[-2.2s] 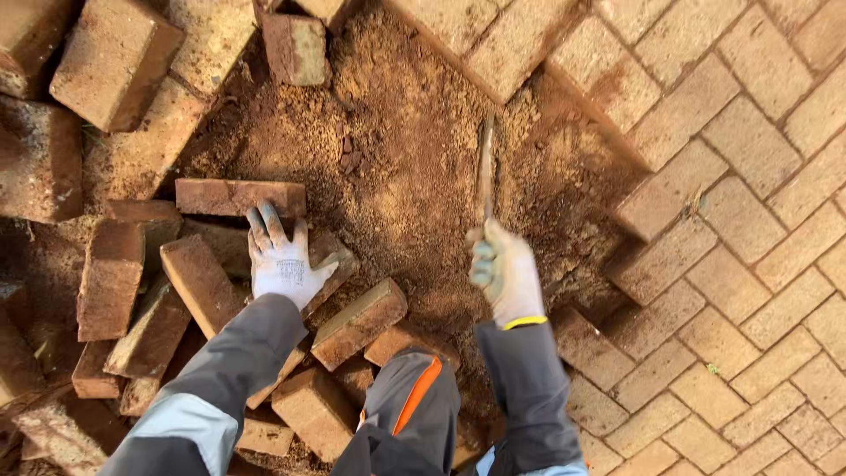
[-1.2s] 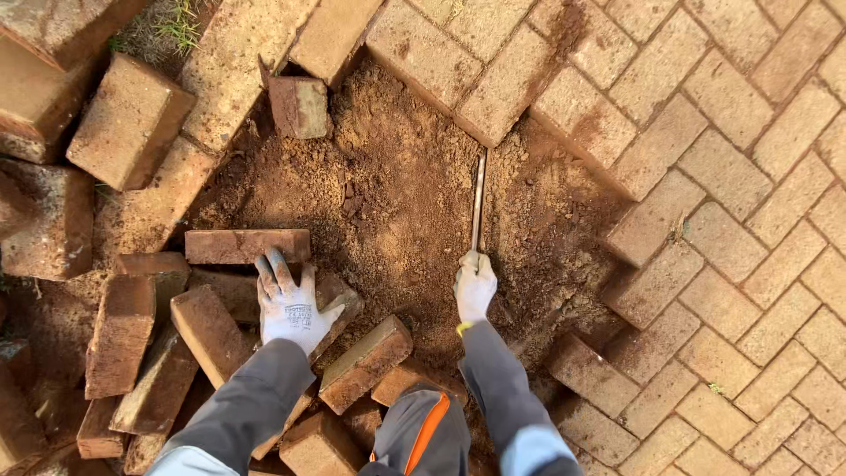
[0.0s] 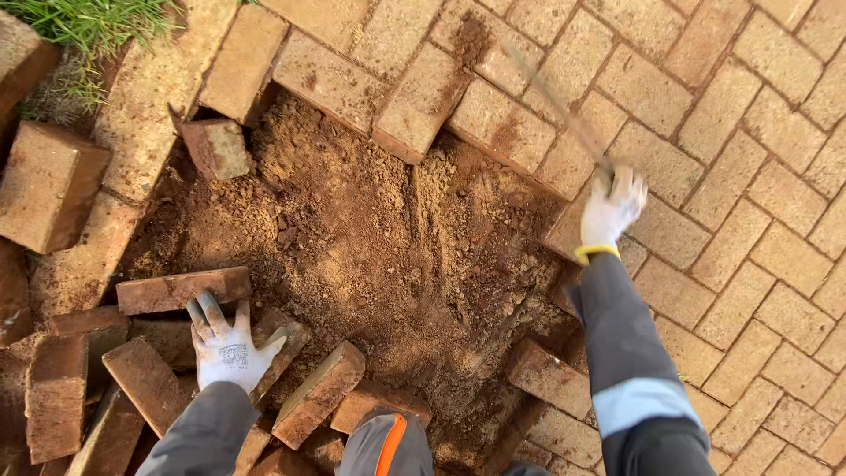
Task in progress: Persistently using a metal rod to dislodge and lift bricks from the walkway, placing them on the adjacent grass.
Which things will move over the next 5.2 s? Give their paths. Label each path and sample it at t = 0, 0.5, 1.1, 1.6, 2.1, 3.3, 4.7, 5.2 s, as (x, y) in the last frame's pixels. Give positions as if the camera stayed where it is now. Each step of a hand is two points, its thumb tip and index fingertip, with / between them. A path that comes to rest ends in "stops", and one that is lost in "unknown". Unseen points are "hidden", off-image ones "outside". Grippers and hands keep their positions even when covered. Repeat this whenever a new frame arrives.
metal rod: (558, 106) (564, 78) (567, 96) (555, 74) (551, 92) (553, 85) (567, 76) (562, 79)
tan paving brick: (419, 102) (419, 102) (406, 143) (403, 114) (419, 114) (229, 293) (184, 284) (184, 284)
tan paving brick: (330, 79) (330, 79) (330, 79) (330, 79) (330, 79) (330, 79) (299, 143) (363, 322)
left hand: (288, 348)/(246, 310) (349, 228)/(337, 217) (387, 144)/(368, 165) (395, 137)/(372, 158) (425, 95)/(399, 118) (289, 327)/(217, 269) (346, 168)/(307, 112) (360, 286)/(343, 275)
right hand: (608, 189)/(609, 180) (596, 162)/(611, 158) (611, 156)/(615, 158) (589, 170)/(610, 162) (587, 170)/(606, 160) (580, 169)/(601, 162) (604, 155)/(610, 150) (595, 157)/(607, 153)

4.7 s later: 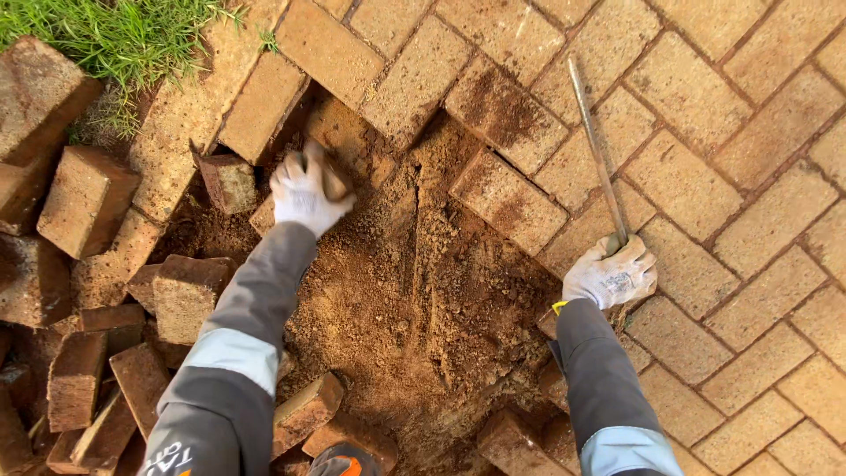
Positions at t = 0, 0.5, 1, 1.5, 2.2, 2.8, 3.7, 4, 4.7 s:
metal rod: (598, 152) (595, 149) (576, 177) (291, 200) (381, 274) (357, 236) (322, 206) (324, 224) (319, 201)
tan paving brick: (297, 196) (341, 371) (340, 375) (349, 376) stops
left hand: (352, 210)/(319, 153) (348, 329)/(336, 312) (322, 298)/(324, 309) (321, 296)/(329, 312) (320, 296)/(325, 309) (325, 296)/(331, 313) stops
right hand: (623, 247)/(631, 244) (616, 242)/(631, 241) (576, 274)/(592, 270) (352, 259)/(361, 263) (428, 341)/(427, 356) (402, 306)/(404, 302) (355, 260)/(359, 277) (356, 289)/(351, 304) (344, 246)/(348, 265)

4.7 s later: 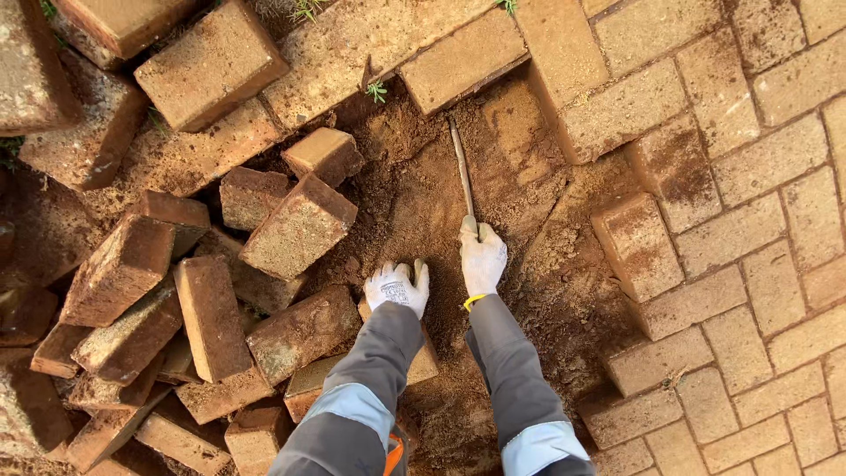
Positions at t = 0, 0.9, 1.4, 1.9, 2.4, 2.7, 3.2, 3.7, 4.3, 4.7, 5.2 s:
metal rod: (463, 172) (441, 163) (524, 137) (490, 321) (585, 334) (589, 331) (573, 337) (568, 389) (568, 419) (581, 430) (588, 446)
tan paving brick: (464, 59) (448, 95) (449, 101) (403, 175) stops
soil-stained paving brick: (638, 247) (638, 247) (638, 247) (638, 247) (638, 247) (646, 249) (609, 258) (515, 249) (515, 249) (492, 275) (379, 282)
left hand: (425, 267)/(410, 282) (425, 267)/(408, 282) (429, 268)/(410, 283) (415, 260)/(392, 264) (419, 263)/(394, 268) (419, 265)/(395, 274) (419, 261)/(392, 264) (417, 260)/(391, 261) (517, 276)/(497, 245) (510, 317)/(502, 277) (423, 365)/(402, 336)
right hand: (470, 226)/(463, 245) (471, 251)/(462, 255) (532, 207)/(529, 214) (503, 413)/(502, 411) (543, 382)/(530, 381) (552, 378)/(538, 376) (556, 365)/(543, 365) (530, 453)/(524, 448) outside outside outside

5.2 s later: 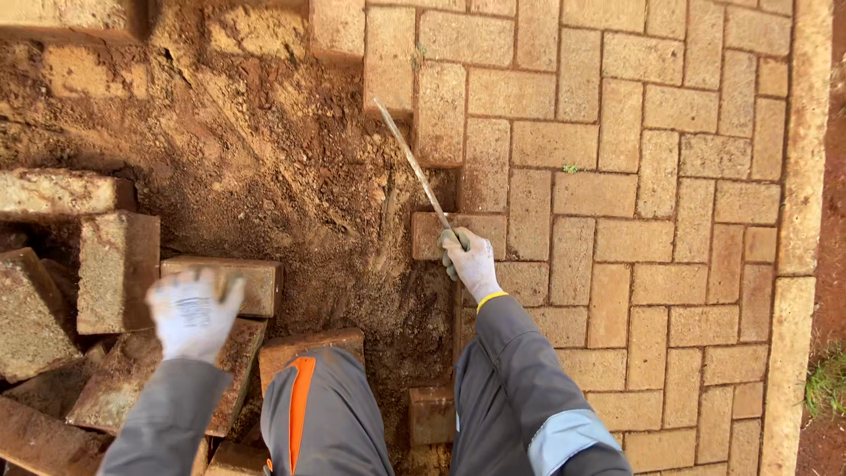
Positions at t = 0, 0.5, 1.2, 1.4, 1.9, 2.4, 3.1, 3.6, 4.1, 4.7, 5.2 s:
metal rod: (414, 168) (412, 204) (349, 126) (359, 142) (337, 125) (354, 168) (346, 105) (336, 32) (423, 1) outside outside
tan paving brick: (337, 26) (337, 26) (337, 26) (337, 26) (337, 26) (337, 26) (342, 6) outside stops
left hand: (237, 278)/(203, 283) (246, 243)/(236, 242) (272, 249)/(260, 267) (274, 250)/(259, 267) (278, 255)/(261, 270) (275, 251)/(260, 264) (274, 250)/(259, 264) (270, 251)/(264, 257) (268, 249)/(261, 256) (267, 162)/(258, 167) (334, 22)/(315, 36)
right hand: (447, 241)/(444, 252) (431, 275)/(425, 278) (349, 220)/(349, 223) (359, 238)/(350, 246) (341, 195)/(327, 207) (349, 243)/(340, 251) (350, 165)/(339, 174) (367, 84)/(350, 100) (479, 91)/(485, 82) (444, 49)/(458, 32) (440, 49)/(457, 35)

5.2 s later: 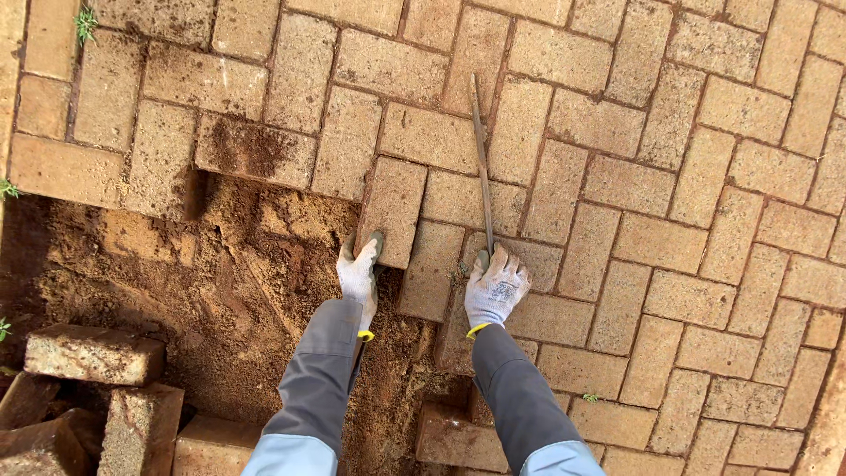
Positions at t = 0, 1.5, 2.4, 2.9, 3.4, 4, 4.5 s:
metal rod: (482, 163) (484, 188) (432, 451) (430, 404) (427, 375) (412, 400) (383, 419)
tan paving brick: (393, 212) (304, 359) (91, 459) stops
tan paving brick: (431, 271) (431, 271) (431, 271) (431, 271) (424, 269) (409, 262) outside
left hand: (380, 238)/(360, 233) (319, 351)/(285, 303) (251, 403)/(244, 405) (253, 413)/(245, 418) (249, 421)/(242, 414) (434, 326)/(397, 317) outside
right hand: (481, 264)/(499, 254) (482, 261)/(503, 247) outside (433, 465)/(430, 464) (432, 451)/(430, 452) (425, 462)/(429, 463) outside

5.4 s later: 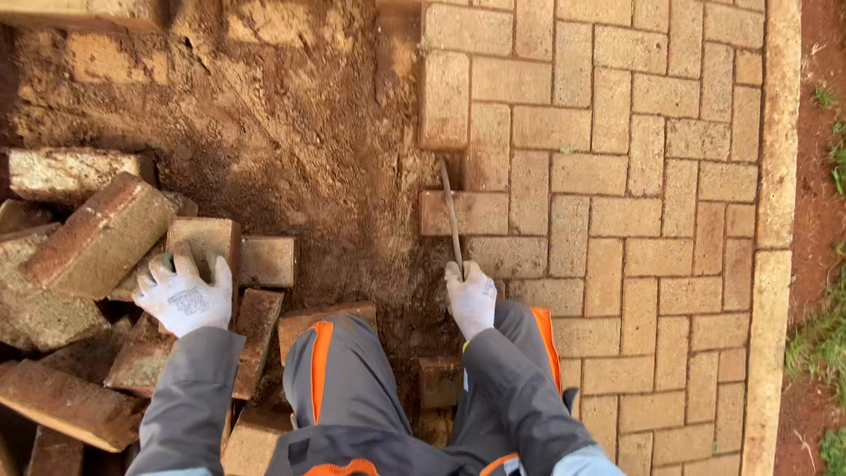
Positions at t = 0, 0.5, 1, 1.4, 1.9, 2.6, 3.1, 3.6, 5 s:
metal rod: (451, 216) (450, 202) (457, 188) (437, 239) (418, 172) (381, 113) (372, 56) (366, 27) (463, 54)
tan paving brick: (202, 254) (205, 242) (143, 255) stops
tan paving brick: (446, 99) (447, 82) (427, 100) (389, 93) (332, 166) hidden hidden hidden hidden
tan paving brick: (468, 29) (468, 29) (468, 29) (468, 29) (468, 29) (468, 29) (468, 29) outside outside
left hand: (220, 263)/(184, 255) (222, 260)/(183, 250) (251, 226)/(164, 170) (446, 102)/(378, 90) (348, 154)/(315, 161) (286, 221)/(263, 202) (278, 239)/(266, 232) stops
right hand: (457, 267)/(460, 283) (431, 268)/(432, 282) (442, 233)/(439, 244) (429, 243)/(441, 257) (424, 241)/(432, 257) (376, 183)/(365, 194) (370, 135)/(356, 141) (374, 86)/(359, 86) (509, 114)/(508, 124)

